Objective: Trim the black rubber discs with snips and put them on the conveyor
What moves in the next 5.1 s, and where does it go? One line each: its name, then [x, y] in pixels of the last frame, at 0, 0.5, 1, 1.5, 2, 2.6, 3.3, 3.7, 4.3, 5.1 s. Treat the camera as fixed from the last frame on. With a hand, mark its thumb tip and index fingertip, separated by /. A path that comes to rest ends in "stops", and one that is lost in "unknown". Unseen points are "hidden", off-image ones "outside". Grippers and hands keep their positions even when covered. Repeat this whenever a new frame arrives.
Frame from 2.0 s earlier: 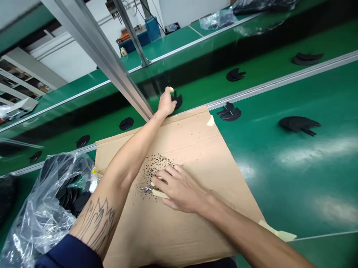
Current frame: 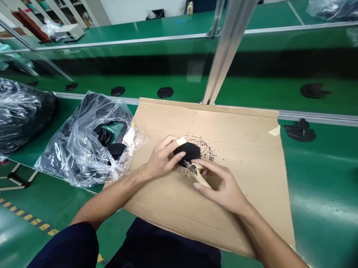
snips with cream handles: [199, 173] [192, 179] [192, 179] [189, 180] [187, 180] [188, 177] [187, 180] [186, 180] [190, 181] [193, 185]
curved black rubber piece with stem: [190, 157] [185, 159] [184, 161] [183, 156] [182, 161] [183, 160] [182, 162] [182, 161] [181, 162] [179, 175]
black rubber disc: [187, 152] [183, 155] [182, 156] [182, 158] [183, 163] [183, 161] [182, 163] [182, 163] [181, 163] [179, 177]
left hand: [184, 153]/[189, 139] [180, 152]/[184, 141] [182, 154]/[184, 143] [184, 157]/[187, 151] [184, 163]/[192, 153] [186, 163]/[191, 152] [186, 168]/[189, 156] [184, 166]/[188, 156] [183, 169]/[190, 157] [186, 172]/[185, 170]
right hand: [194, 179]/[191, 160] [190, 185]/[186, 165] [190, 186]/[184, 165] [190, 186]/[184, 165] [189, 184]/[183, 164] [189, 183]/[185, 163] [188, 185]/[184, 166] [187, 185]/[182, 167] [189, 185]/[185, 165] [191, 192]/[187, 172]

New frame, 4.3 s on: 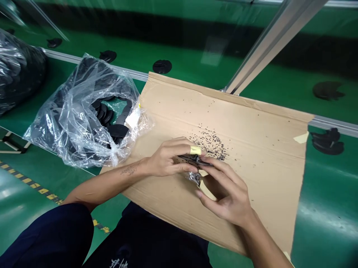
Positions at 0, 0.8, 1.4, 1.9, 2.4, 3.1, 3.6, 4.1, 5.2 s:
snips with cream handles: [200, 182] [206, 189] [216, 169] [215, 167] [215, 167] [214, 167] [218, 163] [203, 179] [215, 166]
curved black rubber piece with stem: [195, 160] [190, 175] [193, 154] [192, 158] [192, 158] [191, 159] [191, 154] [196, 159] [197, 162]
black rubber disc: [194, 162] [189, 177] [191, 155] [191, 158] [190, 159] [189, 159] [188, 155] [195, 159] [197, 164]
left hand: [197, 170]/[206, 156] [200, 173]/[197, 169] [198, 162]/[207, 149] [197, 163]/[210, 152] [197, 163]/[210, 151] [195, 164]/[206, 154] [195, 158]/[199, 147] [195, 159]/[200, 153] [192, 158]/[201, 159]
right hand: [198, 185]/[198, 165] [200, 193]/[201, 173] [209, 173]/[215, 154] [211, 169]/[214, 152] [211, 171]/[213, 154] [212, 170]/[212, 155] [213, 168]/[218, 151] [202, 179]/[201, 164] [213, 167]/[213, 156]

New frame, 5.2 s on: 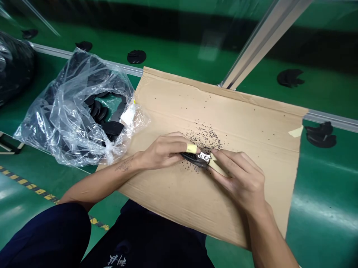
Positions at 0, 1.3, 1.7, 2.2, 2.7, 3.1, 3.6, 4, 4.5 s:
snips with cream handles: [211, 162] [210, 161] [209, 159] [206, 160] [202, 166] [199, 168] [235, 181] [226, 181] [224, 163]
curved black rubber piece with stem: [194, 158] [186, 144] [178, 94] [194, 71] [182, 68] stops
black rubber disc: [194, 160] [186, 144] [178, 94] [194, 71] [182, 68] stops
curved black rubber piece with stem: [290, 77] [290, 77] [290, 77] [290, 77] [293, 76] [292, 84] [196, 138] [200, 179] [202, 154]
left hand: [189, 154]/[198, 154] [184, 128]/[196, 136] [193, 97]/[192, 90] [212, 79]/[208, 76] [290, 93]/[294, 87] [302, 82]/[294, 87] [222, 141]/[205, 128] [194, 166]/[203, 163] [118, 124]/[121, 121]
right hand: [210, 163]/[209, 151] [210, 162]/[213, 149] [212, 161]/[214, 149] [207, 166]/[209, 153] [202, 173]/[205, 159] [199, 175]/[202, 164] [237, 194]/[211, 164] [231, 191]/[207, 166] [222, 174]/[211, 148]

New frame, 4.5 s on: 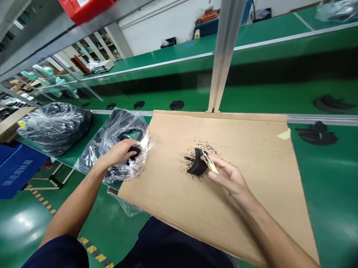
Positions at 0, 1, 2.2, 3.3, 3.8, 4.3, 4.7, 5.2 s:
snips with cream handles: [210, 164] [210, 164] [203, 171] [199, 177] [199, 179] [196, 181] [197, 180] [201, 180]
curved black rubber piece with stem: [196, 163] [196, 163] [194, 165] [194, 167] [190, 162] [188, 164] stops
black rubber disc: [134, 152] [181, 149] [192, 157] [193, 162] [190, 163] stops
left hand: [136, 150]/[138, 148] [183, 147]/[182, 141] [189, 158]/[193, 151] [192, 164]/[195, 160] [193, 164]/[195, 157] [191, 168]/[197, 158] [191, 168]/[196, 157] [191, 169]/[196, 163]
right hand: [207, 170]/[202, 156] [206, 170]/[202, 156] [198, 177]/[196, 160] [195, 184]/[191, 166] [196, 186]/[193, 164] [195, 187]/[190, 166] [195, 187]/[191, 166] [198, 186]/[194, 166]

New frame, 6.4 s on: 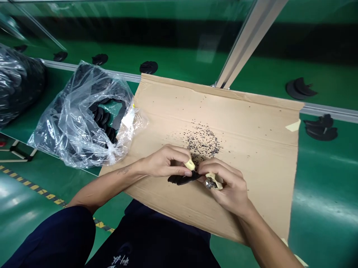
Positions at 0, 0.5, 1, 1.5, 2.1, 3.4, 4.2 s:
snips with cream handles: [213, 182] [213, 192] [211, 202] [209, 197] [214, 185] [210, 167] [211, 166]
curved black rubber piece with stem: [186, 176] [185, 180] [185, 184] [185, 182] [187, 169] [187, 162] [187, 165]
black rubber disc: [184, 178] [184, 181] [184, 185] [184, 183] [187, 171] [186, 164] [186, 166]
left hand: [195, 175]/[190, 175] [194, 179]/[192, 177] [193, 183]/[194, 181] [195, 182]/[192, 179] [196, 182]/[200, 169] [194, 171]/[196, 161] [193, 173]/[201, 158]
right hand: [200, 173]/[199, 176] [201, 178]/[196, 177] [201, 184]/[196, 184] [205, 182]/[199, 181] [203, 173]/[201, 172] [208, 162]/[205, 160] [211, 161]/[207, 162]

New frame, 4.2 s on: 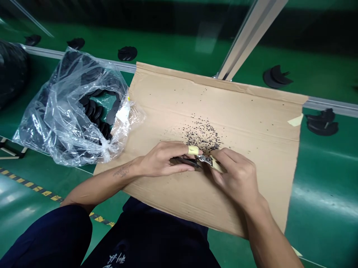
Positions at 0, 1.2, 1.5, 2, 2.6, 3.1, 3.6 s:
snips with cream handles: [211, 162] [229, 158] [220, 158] [235, 160] [233, 164] [231, 173] [212, 164]
curved black rubber piece with stem: [187, 161] [191, 166] [192, 168] [199, 157] [198, 162] [192, 155] [193, 164]
black rubber disc: [186, 162] [190, 167] [192, 169] [196, 164] [197, 159] [192, 158] [193, 166]
left hand: [194, 169]/[202, 154] [194, 169]/[206, 154] [192, 166]/[201, 162] [191, 171]/[201, 168] [190, 161]/[188, 159] [188, 151]/[198, 147] [192, 165]/[202, 157]
right hand: [212, 157]/[207, 158] [209, 152]/[213, 157] [201, 158]/[207, 163] [207, 160]/[218, 160] [209, 161]/[213, 156] [211, 164]/[209, 159] [208, 156]/[205, 154]

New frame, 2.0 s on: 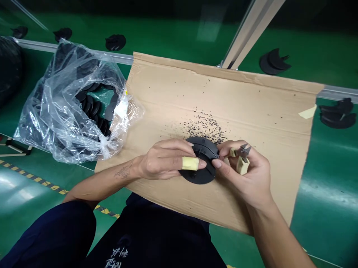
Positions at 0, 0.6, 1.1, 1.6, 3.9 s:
snips with cream handles: [242, 158] [239, 162] [237, 172] [216, 161] [229, 148]
curved black rubber piece with stem: [202, 155] [201, 159] [194, 153] [196, 161] [200, 147]
black rubber disc: [199, 162] [200, 156] [195, 155] [196, 164] [200, 147]
left hand: [194, 169]/[204, 166] [192, 159]/[190, 157] [190, 148]/[201, 144] [195, 163]/[205, 155] [201, 122]/[202, 141]
right hand: [211, 157]/[223, 157] [213, 159]/[217, 154] [215, 161]/[213, 157] [212, 153]/[208, 151] [211, 147]/[212, 141]

